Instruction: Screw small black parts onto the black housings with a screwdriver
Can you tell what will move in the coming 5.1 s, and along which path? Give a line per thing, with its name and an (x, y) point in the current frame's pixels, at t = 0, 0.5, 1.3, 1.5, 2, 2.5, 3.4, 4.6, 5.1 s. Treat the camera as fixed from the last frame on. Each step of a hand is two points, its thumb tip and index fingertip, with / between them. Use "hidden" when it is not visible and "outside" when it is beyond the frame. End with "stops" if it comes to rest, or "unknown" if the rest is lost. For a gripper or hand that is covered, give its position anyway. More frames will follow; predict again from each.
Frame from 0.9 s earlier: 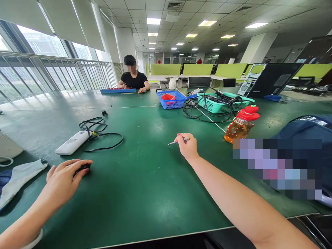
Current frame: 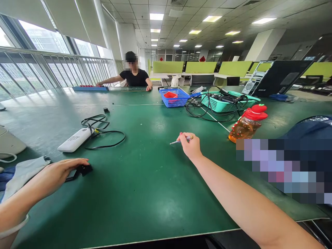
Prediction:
small silver screwdriver: (182, 140) (181, 140) (181, 140) (181, 140) (180, 140) (178, 141) (172, 157) (175, 153) (175, 151)
black plastic housing: (79, 171) (84, 175) (82, 173) (85, 172) (104, 165) (163, 144) stops
small black part with metal contacts: hidden hidden hidden (90, 168) hidden hidden hidden (163, 142) (163, 141)
left hand: (72, 167)/(88, 164) (83, 170)/(88, 166) (85, 169)/(83, 159) (92, 171)/(93, 161) (106, 164)/(107, 159) (164, 147)/(166, 138) (163, 148)/(166, 141) stops
right hand: (181, 133)/(178, 144) (180, 133)/(178, 144) (180, 133)/(178, 144) (180, 133)/(178, 144) (179, 133)/(176, 144) (174, 139)/(173, 144) (166, 153)/(169, 156) (167, 152)/(172, 155) (168, 150)/(173, 154)

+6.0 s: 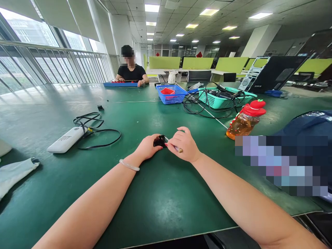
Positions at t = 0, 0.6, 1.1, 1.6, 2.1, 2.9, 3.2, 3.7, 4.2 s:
small silver screwdriver: (174, 145) (177, 140) (176, 143) (177, 141) (185, 133) (191, 134) (190, 134) (188, 135) (187, 136)
black plastic housing: (159, 142) (159, 143) (159, 143) (160, 145) (159, 143) (160, 145) (143, 155) (98, 181) (77, 179)
small black part with metal contacts: (162, 138) (172, 137) (172, 137) (172, 137) (172, 137) (172, 145) (172, 153) (108, 179) (74, 173)
left hand: (162, 147)/(162, 136) (162, 148)/(163, 139) (162, 149)/(164, 140) (163, 149)/(164, 140) (158, 137)/(160, 131) (176, 150)/(174, 143) (175, 155)/(176, 153) (112, 182)/(115, 172) (69, 171)/(74, 165)
right hand: (167, 142)/(171, 147) (172, 132)/(173, 143) (170, 137)/(173, 149) (172, 133)/(171, 145) (185, 124)/(181, 135) (195, 120)/(190, 135) (194, 120)/(189, 135) (189, 123)/(186, 137) (187, 123)/(184, 138)

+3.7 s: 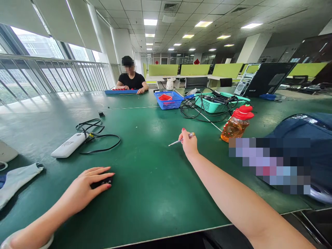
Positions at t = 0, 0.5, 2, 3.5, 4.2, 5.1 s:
small silver screwdriver: (182, 139) (181, 140) (179, 141) (178, 135) (167, 145) (143, 134)
black plastic housing: (99, 183) (79, 182) hidden (161, 148) (158, 147) (161, 148)
small black part with metal contacts: (107, 181) (77, 175) hidden hidden hidden (159, 145)
left hand: (111, 184)/(115, 175) (72, 174)/(77, 169) unknown
right hand: (183, 128)/(181, 141) (181, 128)/(179, 142) (179, 130)/(178, 142) (176, 132)/(175, 137) (163, 144)/(164, 147) (160, 154)/(158, 143)

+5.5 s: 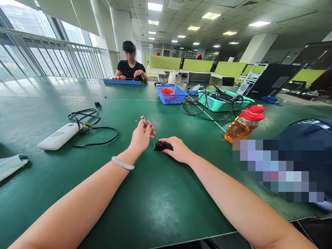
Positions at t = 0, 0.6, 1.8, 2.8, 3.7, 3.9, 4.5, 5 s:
small silver screwdriver: (149, 128) (152, 128) (152, 128) (148, 131) (154, 131) (155, 131) (151, 129) (162, 143)
left hand: (151, 124)/(150, 125) (154, 128)/(153, 127) (155, 128)/(154, 127) (151, 126)/(148, 128) (158, 130)/(155, 129) (158, 130)/(155, 129) (155, 126)/(151, 129) (168, 147)/(164, 148)

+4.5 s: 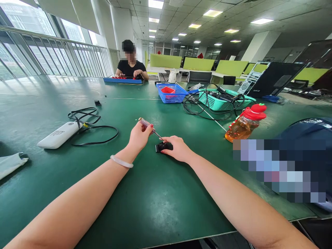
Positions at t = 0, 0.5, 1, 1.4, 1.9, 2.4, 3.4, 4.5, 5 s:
small silver screwdriver: (150, 128) (161, 142) (162, 148) (167, 159) (146, 128) (149, 131) (155, 134) (148, 131) (156, 132)
small black part with metal contacts: (164, 142) hidden hidden hidden (159, 133) stops
left hand: (154, 125)/(150, 127) (167, 146)/(164, 147) (167, 151)/(164, 151) (169, 156)/(167, 157) (147, 123)/(145, 125) (153, 128)/(148, 131) (161, 136)/(158, 137) (153, 127)/(150, 130) (161, 136)/(157, 138)
right hand: (161, 151)/(159, 140) (161, 150)/(160, 143) (162, 150)/(159, 140) (163, 150)/(159, 139) (163, 151)/(160, 136) (162, 150)/(159, 143) (163, 140)/(161, 146) (165, 150)/(160, 144) (163, 150)/(160, 139)

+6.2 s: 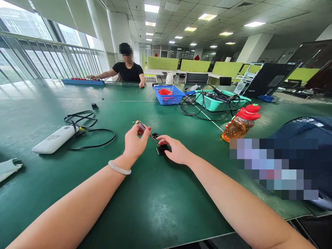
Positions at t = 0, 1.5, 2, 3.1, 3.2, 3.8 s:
small silver screwdriver: (146, 131) (154, 134) (149, 132) (144, 130) (143, 130) (139, 131)
left hand: (150, 128)/(147, 132) (159, 136)/(157, 138) (151, 131)/(151, 130) (147, 130)/(147, 131) (146, 130)/(146, 131) (140, 128)/(140, 131)
right hand: (166, 151)/(156, 140) (166, 149)/(155, 141) (161, 153)/(158, 142) (174, 140)/(170, 137) (171, 138)/(165, 135) (160, 144)/(157, 140)

